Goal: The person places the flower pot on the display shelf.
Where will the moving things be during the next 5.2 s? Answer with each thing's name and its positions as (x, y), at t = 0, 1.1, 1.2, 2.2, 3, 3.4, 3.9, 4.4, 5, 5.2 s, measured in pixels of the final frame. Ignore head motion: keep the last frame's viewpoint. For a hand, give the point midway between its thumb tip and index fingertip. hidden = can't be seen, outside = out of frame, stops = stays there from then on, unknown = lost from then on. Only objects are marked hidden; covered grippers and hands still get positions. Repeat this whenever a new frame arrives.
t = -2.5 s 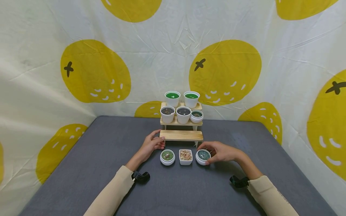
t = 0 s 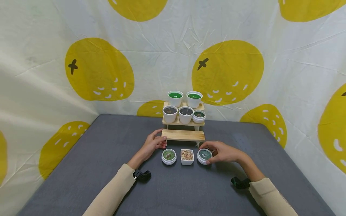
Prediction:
round white pot with blue-gray filling: (204, 157) (198, 147) (196, 145) (177, 134) (172, 132) (171, 132) stops
right hand: (206, 157) (200, 148) (197, 146) (179, 134) (174, 132) (174, 131) (175, 131) (175, 131) (176, 131) (177, 131)

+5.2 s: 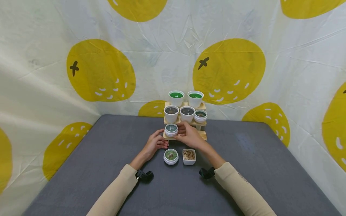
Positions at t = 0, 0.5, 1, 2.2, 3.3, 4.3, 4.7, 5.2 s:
square white pot with tan pebbles: (189, 157) (189, 157) (189, 157) (189, 157) (189, 157) (189, 155) (190, 152) (189, 143)
right hand: (179, 131) (185, 136) (189, 142) (189, 150) (190, 158) (190, 157) (190, 152) (189, 142)

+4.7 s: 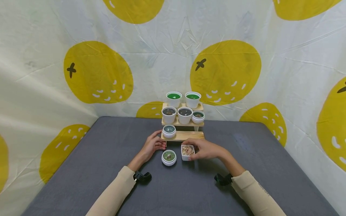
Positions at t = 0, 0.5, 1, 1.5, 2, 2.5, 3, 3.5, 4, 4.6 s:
square white pot with tan pebbles: (188, 152) (187, 143) (185, 138) (185, 134) (185, 133) (184, 133) stops
right hand: (188, 153) (187, 142) (185, 138) (186, 133) (187, 132) (187, 132) (188, 132) stops

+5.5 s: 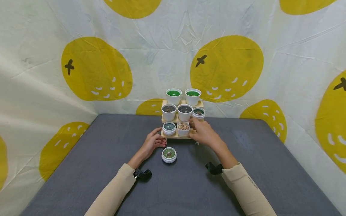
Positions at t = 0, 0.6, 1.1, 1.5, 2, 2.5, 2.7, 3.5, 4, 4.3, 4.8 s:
round white pot with olive-green filling: (169, 155) (169, 155) (169, 155) (169, 155) (169, 155) (169, 155) (169, 155) (169, 155) (170, 153) (173, 149) (184, 139)
right hand: (192, 129) (189, 131) (188, 128) (190, 128) (190, 126) (174, 144) (171, 148) (169, 157) (170, 156) (173, 152) (183, 141)

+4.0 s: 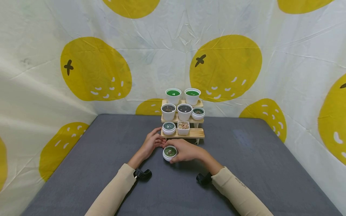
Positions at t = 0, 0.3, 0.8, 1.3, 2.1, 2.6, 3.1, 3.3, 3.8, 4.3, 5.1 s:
round white pot with olive-green filling: (170, 153) (173, 149) (184, 138) (197, 130) stops
right hand: (170, 156) (173, 151) (183, 140) (197, 130) (200, 131) (201, 130) (206, 132) (206, 133) stops

